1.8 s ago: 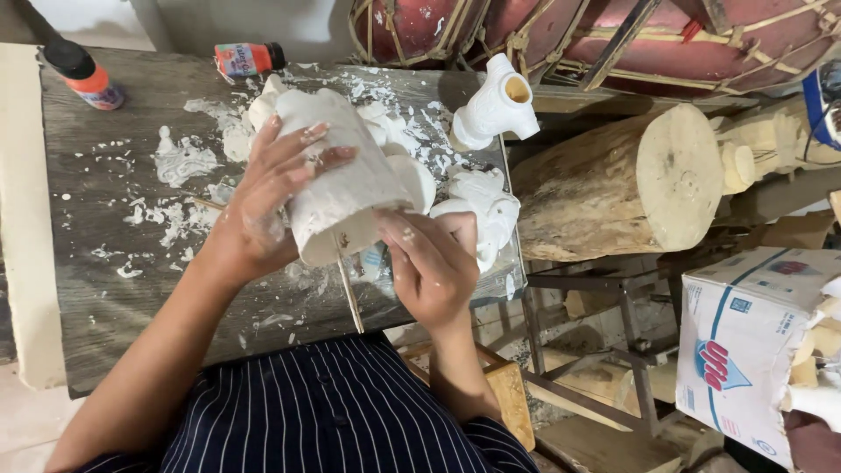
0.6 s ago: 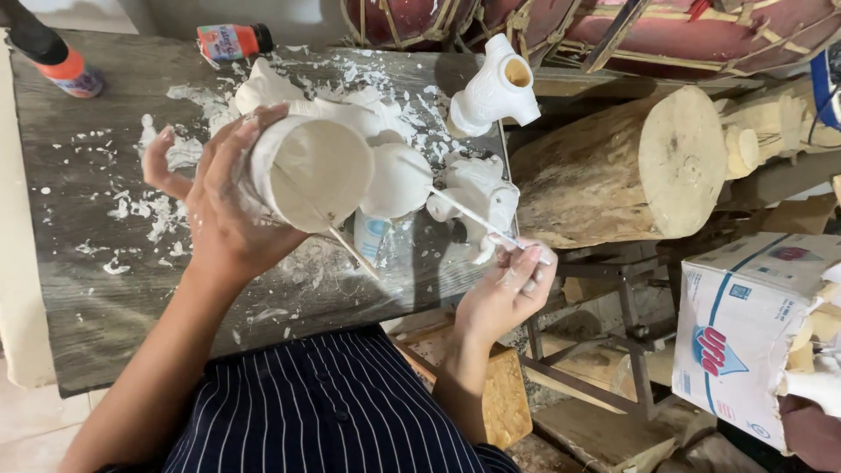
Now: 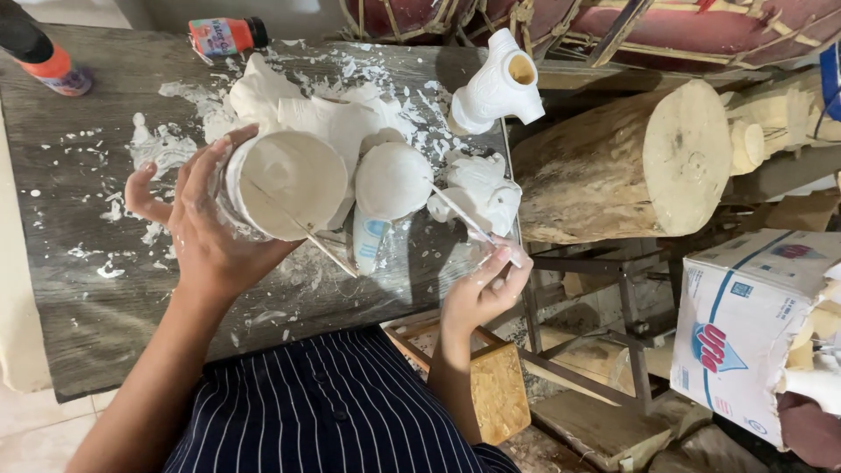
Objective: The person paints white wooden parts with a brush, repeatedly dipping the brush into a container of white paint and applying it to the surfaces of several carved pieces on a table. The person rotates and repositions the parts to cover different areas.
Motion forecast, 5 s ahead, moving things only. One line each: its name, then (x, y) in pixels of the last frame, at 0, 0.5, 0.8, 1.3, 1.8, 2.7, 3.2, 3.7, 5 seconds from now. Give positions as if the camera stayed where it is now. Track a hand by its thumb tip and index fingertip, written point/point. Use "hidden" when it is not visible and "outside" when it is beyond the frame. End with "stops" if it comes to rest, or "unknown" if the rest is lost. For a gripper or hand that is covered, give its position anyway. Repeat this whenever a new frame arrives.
thin white paintbrush: (467, 218) (445, 231) (463, 223) (459, 220) (435, 227) (461, 198) (438, 204) (452, 207) (416, 227)
left hand: (319, 214)/(226, 151) (310, 211)/(218, 159) (309, 218)/(221, 162) (314, 224)/(223, 164) (315, 224)/(221, 165) (313, 224)/(226, 164) (314, 224)/(225, 165) (313, 224)/(226, 164) (318, 223)/(234, 167)
right hand: (506, 253)/(498, 243) (485, 259)/(481, 250) (505, 263)/(502, 254) (501, 254)/(498, 244) (478, 254)/(472, 242) (502, 223)/(494, 216) (462, 238)/(458, 226) (492, 234)/(476, 232) (431, 260)/(429, 242)

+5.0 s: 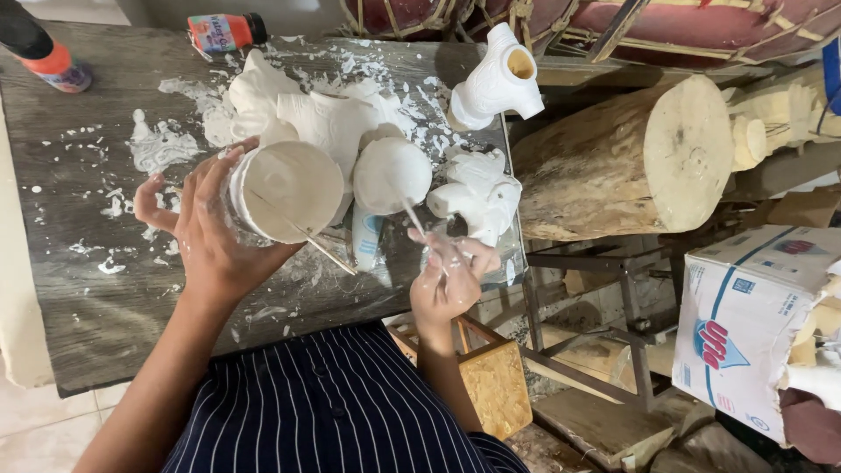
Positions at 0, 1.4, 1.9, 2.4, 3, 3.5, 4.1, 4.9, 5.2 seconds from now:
white plastic paint container: (284, 193) (285, 196) (293, 188) (318, 182) (317, 186) (267, 171) (242, 168) (226, 162) (226, 162)
thin white paintbrush: (415, 221) (430, 238) (404, 235) (404, 229) (403, 221) (461, 192) (457, 190) (436, 203) (437, 202)
left hand: (317, 216)/(234, 160) (319, 220)/(232, 162) (321, 222)/(253, 183) (331, 237)/(270, 174) (352, 215)/(271, 160) (304, 201)/(199, 135) (294, 199)/(176, 145) (369, 252)/(375, 202) (362, 249)/(373, 206)
right hand: (431, 254)/(429, 236) (465, 277)/(459, 264) (472, 267)/(458, 258) (359, 222)/(345, 210) (429, 231)/(419, 217) (520, 228)/(510, 223) (495, 225)/(486, 217) (469, 235)/(459, 230) (489, 236)/(470, 233)

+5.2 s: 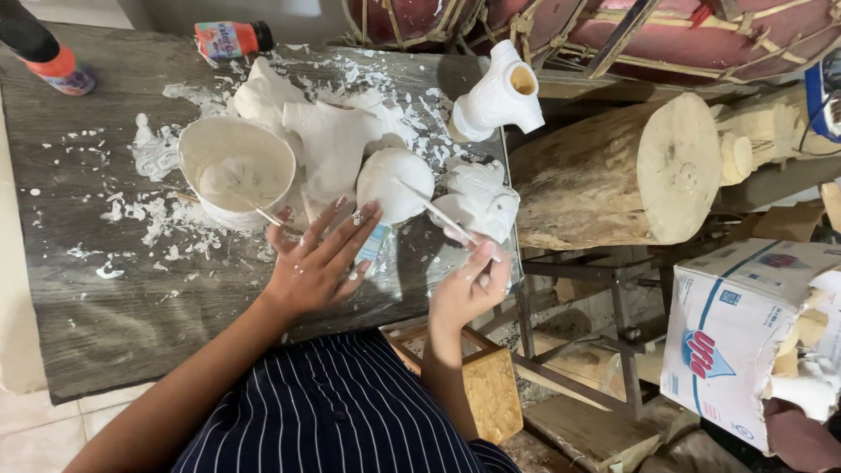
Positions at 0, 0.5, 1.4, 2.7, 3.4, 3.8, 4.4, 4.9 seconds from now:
thin white paintbrush: (442, 214) (421, 216) (432, 207) (418, 219) (423, 237) (464, 221) (436, 235) (460, 216)
right hand: (491, 249)/(473, 245) (449, 260)/(446, 250) (484, 223)/(468, 227) (445, 262)/(436, 251) (459, 269)/(447, 258) (517, 243)/(487, 248) (486, 264)/(465, 255) (507, 263)/(491, 253)

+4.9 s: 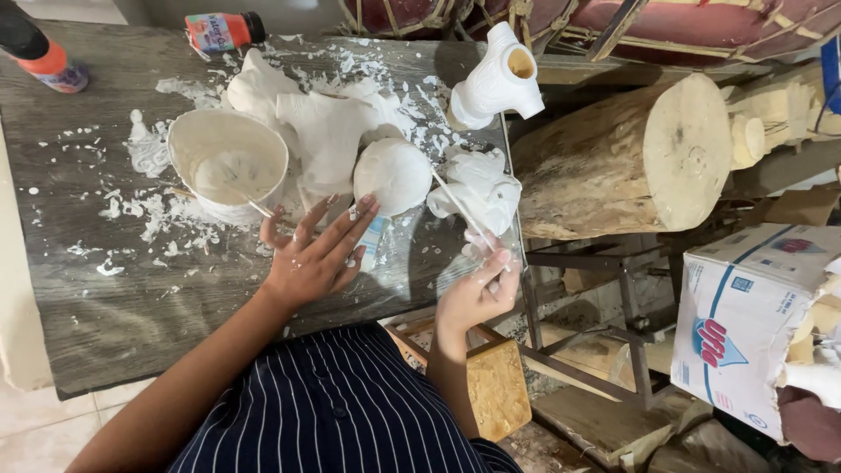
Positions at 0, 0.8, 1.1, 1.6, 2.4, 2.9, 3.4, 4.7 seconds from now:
thin white paintbrush: (460, 208) (456, 209) (428, 229) (417, 220) (444, 185) (443, 189) (435, 189) (455, 216)
right hand: (508, 254)/(493, 244) (495, 249)/(480, 237) (479, 254)/(457, 249) (461, 239)/(446, 235) (474, 200)/(466, 204) (480, 206)/(467, 206) (469, 201)/(454, 201) (499, 255)/(482, 243)

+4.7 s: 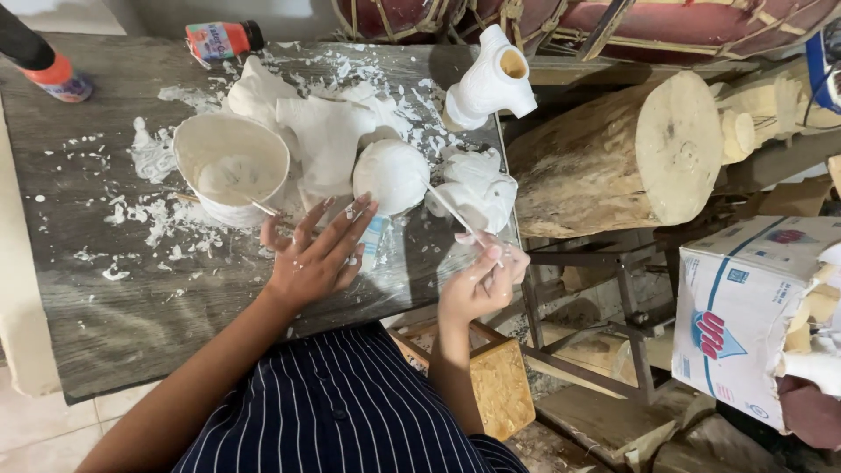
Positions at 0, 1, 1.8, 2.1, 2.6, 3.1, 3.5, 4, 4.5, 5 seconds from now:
white plastic paint container: (233, 168) (233, 168) (233, 168) (233, 168) (233, 168) (240, 171) (275, 197) (301, 203) (298, 208) (245, 180)
thin white paintbrush: (453, 214) (449, 222) (436, 210) (421, 212) (457, 196) (396, 184) (360, 211) (374, 216) (388, 220) (458, 210)
left hand: (357, 244)/(375, 211) (354, 246)/(367, 210) (354, 246)/(364, 209) (354, 246)/(363, 210) (356, 269)/(362, 245) (284, 205)/(134, 160) (316, 212)/(216, 203) (333, 235)/(255, 226) (328, 225)/(250, 217) (278, 204)/(168, 187)
right hand: (497, 251)/(480, 240) (495, 251)/(473, 244) (481, 234)/(464, 225) (465, 241)/(453, 240) (511, 229)/(489, 227) (469, 227)/(441, 210) (405, 233)/(385, 226) (344, 236)/(325, 230) (397, 239)/(371, 230) (520, 246)/(506, 242)

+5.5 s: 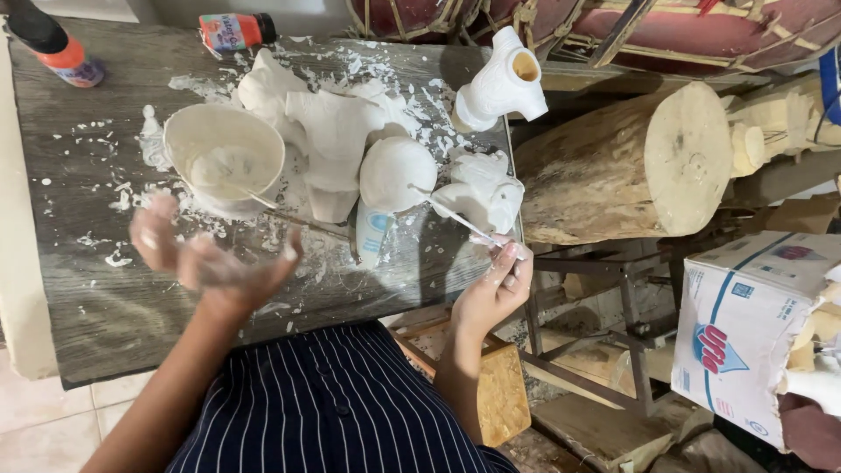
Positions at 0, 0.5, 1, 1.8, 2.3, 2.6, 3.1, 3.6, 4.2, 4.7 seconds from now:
thin white paintbrush: (460, 219) (451, 224) (461, 220) (463, 223) (446, 231) (432, 234) (446, 225) (466, 218) (447, 232) (455, 231)
left hand: (296, 213)/(182, 246) (368, 249)/(369, 198) (368, 252)/(373, 203) stops
right hand: (519, 251)/(500, 248) (515, 249)/(495, 248) (513, 258)/(499, 251) (511, 260)/(496, 256) (494, 262)/(480, 254) (477, 265)/(464, 258) (494, 259)/(479, 245) (512, 253)/(496, 247) (495, 261)/(479, 253) (507, 264)/(488, 258)

